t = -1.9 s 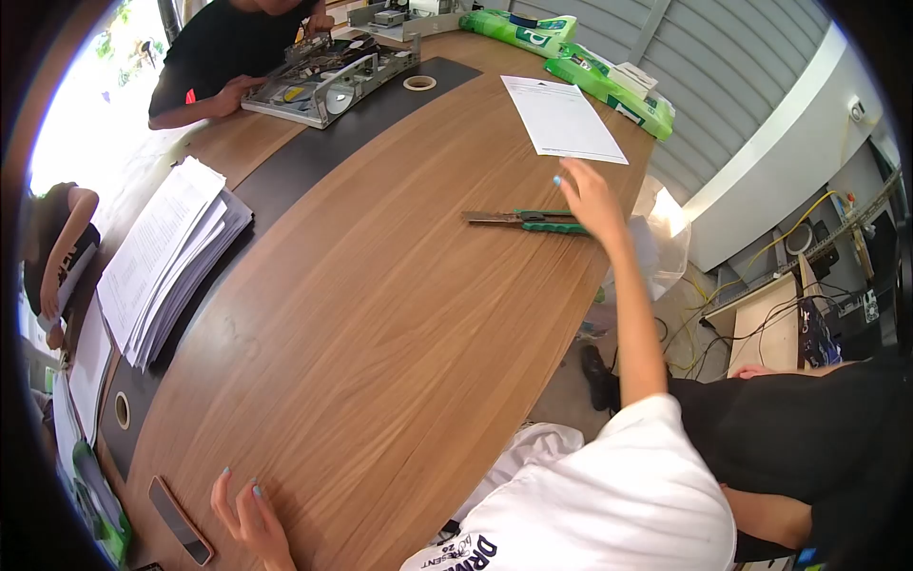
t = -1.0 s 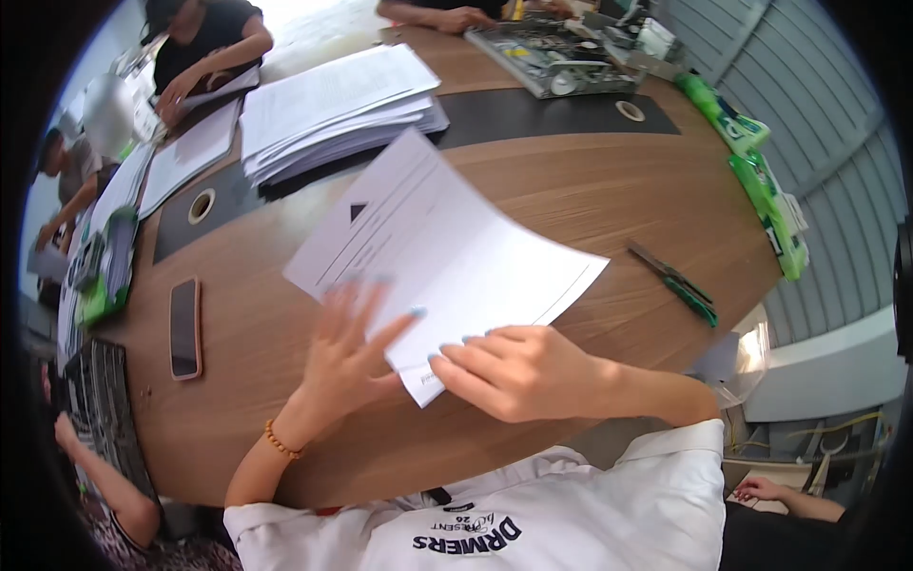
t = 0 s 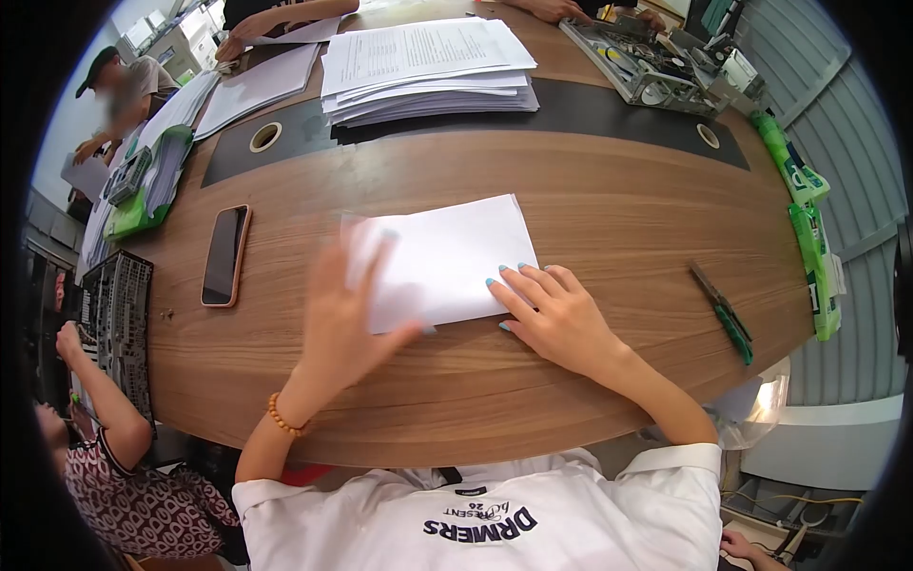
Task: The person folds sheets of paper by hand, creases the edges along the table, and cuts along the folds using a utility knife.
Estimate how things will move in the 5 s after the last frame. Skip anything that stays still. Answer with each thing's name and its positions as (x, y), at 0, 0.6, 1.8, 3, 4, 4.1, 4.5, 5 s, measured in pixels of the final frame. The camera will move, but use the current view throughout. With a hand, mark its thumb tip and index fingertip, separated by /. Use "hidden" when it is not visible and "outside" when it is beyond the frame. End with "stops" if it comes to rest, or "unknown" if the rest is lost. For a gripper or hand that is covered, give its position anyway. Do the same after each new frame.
white printed paper sheet: (442, 261) (461, 263) (463, 302) (501, 319) (494, 332) stops
left hand: (414, 301)/(375, 223) (466, 348)/(473, 280) (477, 260)/(467, 214) (522, 221)/(515, 221) (507, 236)/(500, 236) (506, 237)/(498, 240) (505, 235)/(500, 236) (519, 369)/(535, 312)
right hand: (509, 325)/(497, 287) (517, 216)/(519, 206) (527, 301)/(524, 261) (555, 235)/(547, 233) (535, 246)/(533, 244) (533, 247)/(532, 246) stops

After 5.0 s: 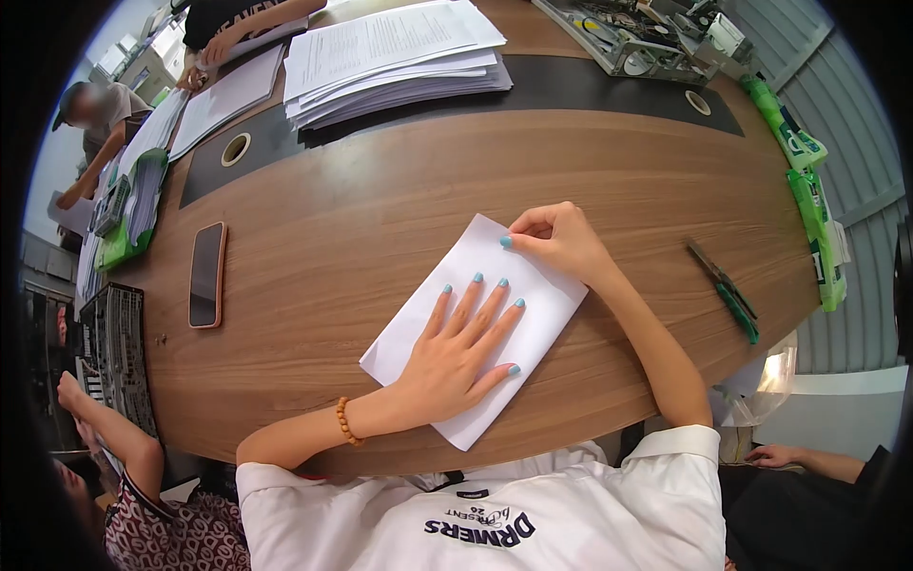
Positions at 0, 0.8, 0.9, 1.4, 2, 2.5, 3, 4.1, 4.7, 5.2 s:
white printed paper sheet: (474, 328) (470, 332) (470, 332) (477, 334) (493, 329) (510, 375) (471, 290) (453, 207) (451, 228) (460, 229)
green utility knife: (725, 291) (725, 291) (725, 291) (725, 291) (725, 291) (725, 291) (718, 278) (594, 307) (611, 298) (624, 309)
left hand: (506, 368)/(519, 308) (511, 382)/(518, 315) (510, 383)/(516, 315) (508, 383)/(516, 311) (430, 394)/(414, 324) (474, 381)/(466, 322) (424, 272)/(422, 247) (433, 260)/(397, 213) (443, 307)/(436, 282) (448, 313)/(443, 288)
right hand: (508, 241)/(509, 238) (535, 238)/(531, 212) (526, 306)/(517, 241) (593, 307)/(597, 242) (548, 390)/(533, 355) (564, 427)/(559, 388) (728, 299)/(748, 272) (600, 333)/(627, 304) (618, 325)/(639, 289) (631, 340)/(652, 304)

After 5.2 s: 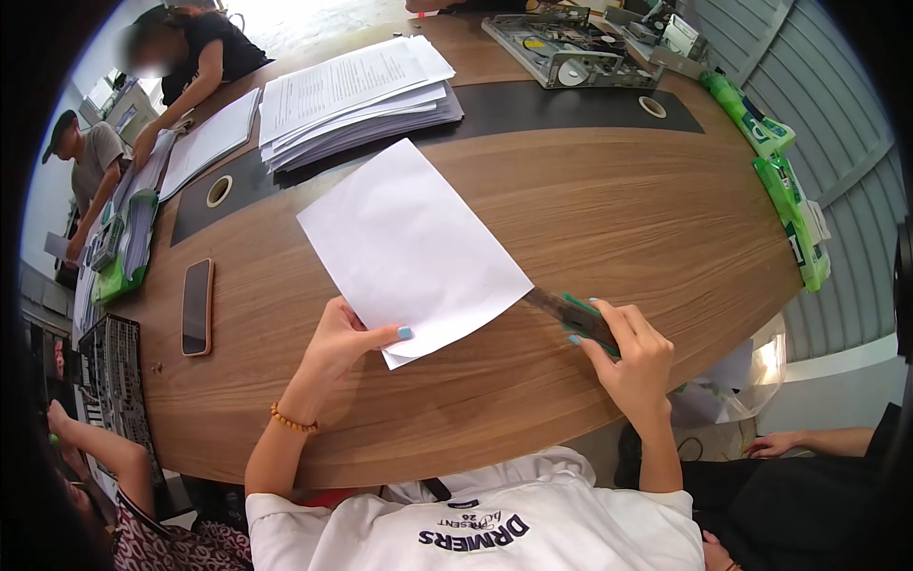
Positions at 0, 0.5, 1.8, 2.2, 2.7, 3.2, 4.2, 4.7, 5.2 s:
white printed paper sheet: (412, 253) (407, 262) (417, 269) (415, 269) (430, 274) (444, 299) (433, 294) (428, 291) (438, 292)
green utility knife: (573, 313) (571, 321) (593, 333) (581, 339) (584, 337) (556, 332) (556, 306) (537, 284) (531, 276)
left hand: (403, 328)/(399, 307) (395, 327)/(395, 310) (386, 315)/(404, 329) (381, 310)/(402, 326) (396, 330)/(412, 340) (380, 329)/(360, 321) unknown
right hand: (585, 342)/(599, 304) (581, 348)/(597, 312) (611, 364)/(624, 324) (597, 368)/(611, 328) (594, 364)/(610, 325) (571, 357)/(585, 320) (572, 330)/(576, 287) (557, 304)/(558, 262) (554, 298)/(554, 258)

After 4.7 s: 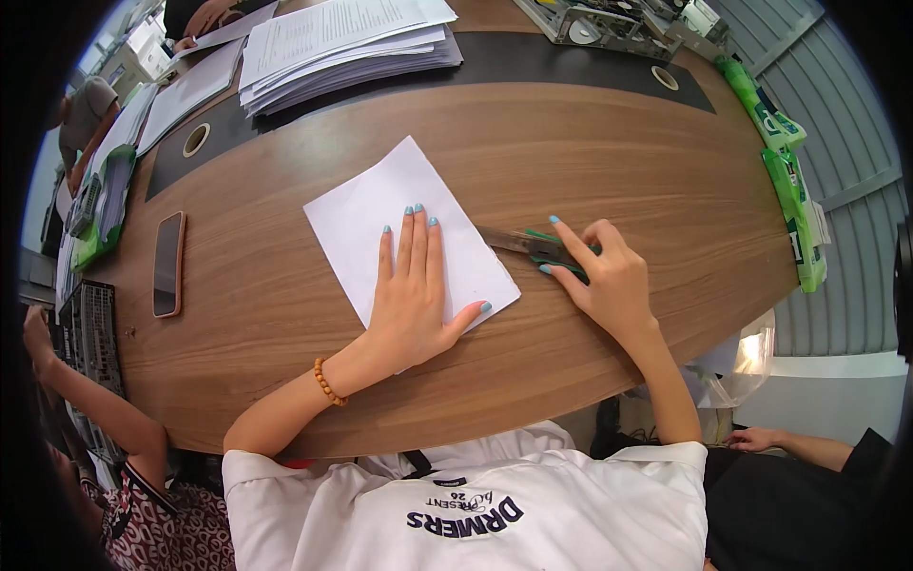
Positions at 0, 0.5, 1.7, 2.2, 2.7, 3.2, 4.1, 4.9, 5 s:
white printed paper sheet: (409, 246) (421, 246) (419, 247) (418, 248) (420, 250) (419, 250) (420, 253) (397, 290) (397, 290)
green utility knife: (531, 246) (524, 236) (524, 220) (524, 215) (512, 202) (489, 185) (524, 148) (539, 155) (531, 159)
left hand: (476, 305)/(430, 227) (472, 255)/(432, 182) (473, 256)/(428, 182) (473, 261)/(429, 184) (473, 265)/(432, 186) (471, 265)/(430, 188) (472, 271)/(434, 193) (411, 246)/(412, 204) (426, 237)/(424, 192)
right hand: (552, 269)/(557, 223) (548, 262)/(552, 219) (550, 247)/(552, 203) (545, 239)/(546, 195) (532, 227)/(535, 183) (514, 207)/(516, 165) (540, 175)/(547, 139) (553, 178)/(568, 163) (549, 182)/(564, 165)

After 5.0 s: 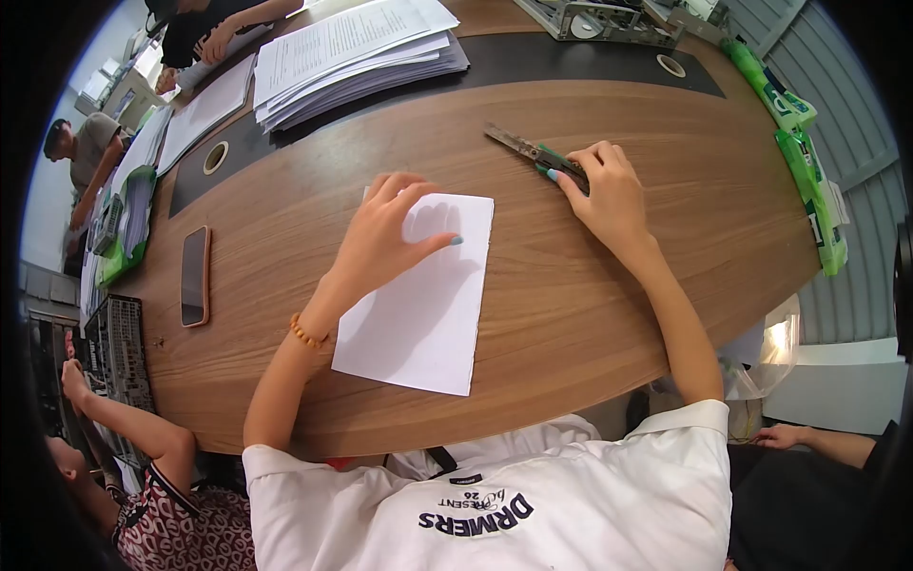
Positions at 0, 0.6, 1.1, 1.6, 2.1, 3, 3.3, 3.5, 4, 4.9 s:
white printed paper sheet: (418, 290) (421, 296) (397, 300) (398, 302) (398, 302) (397, 303) (447, 300) (469, 287) (465, 278) (459, 278)
green utility knife: (542, 156) (554, 175) (539, 169) (539, 192) (538, 192) (534, 196) (531, 179) (517, 178) (509, 167) (590, 143)
left hand: (444, 238)/(440, 195) (467, 225)/(464, 209) (433, 197)/(434, 198) (434, 197)/(433, 196) (434, 200)/(433, 196) (436, 202)/(435, 197) (439, 211)/(420, 149) (437, 208)/(416, 150) (433, 198)/(415, 151) (418, 200)/(420, 188)
right hand: (561, 178)/(575, 160) (520, 217)/(512, 203) (583, 194)/(584, 161) (593, 200)/(587, 163) (590, 202)/(584, 166) (583, 205)/(579, 171) (575, 196)/(582, 164) (561, 199)/(569, 166) (555, 190)/(567, 161) (595, 171)/(610, 137)

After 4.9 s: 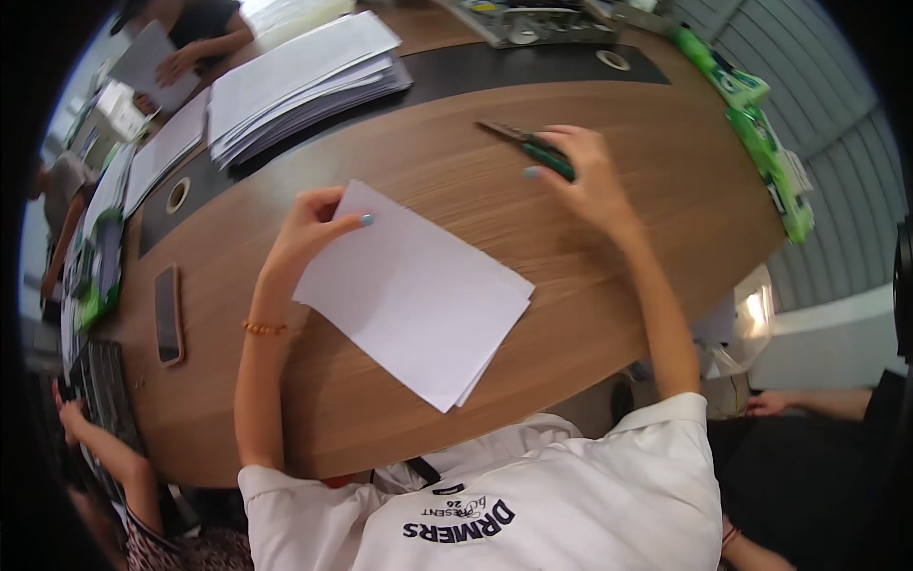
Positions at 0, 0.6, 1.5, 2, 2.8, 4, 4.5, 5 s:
white printed paper sheet: (414, 293) (661, 185) (641, 178) stops
white half-size paper sheets: hidden hidden (760, 219) (302, 238) (247, 253) (272, 258) (277, 338) (277, 338)
bundle of white and black papers: hidden hidden hidden hidden (760, 314) (722, 108) (411, 140) (332, 230)
left hand: (364, 221)/(365, 209) (474, 189)/(482, 175) (568, 286)/(546, 226) (251, 280)/(248, 262) (208, 288)/(205, 276) (231, 294)/(223, 268) (274, 233)/(269, 82) (240, 273)/(235, 235)
right hand: (533, 172)/(546, 137) (675, 183)/(673, 173) (773, 292)/(782, 286) (723, 268)/(725, 267) (793, 319)/(797, 312) (822, 138)/(819, 113) (590, 136)/(576, 130) (536, 372)/(515, 163)

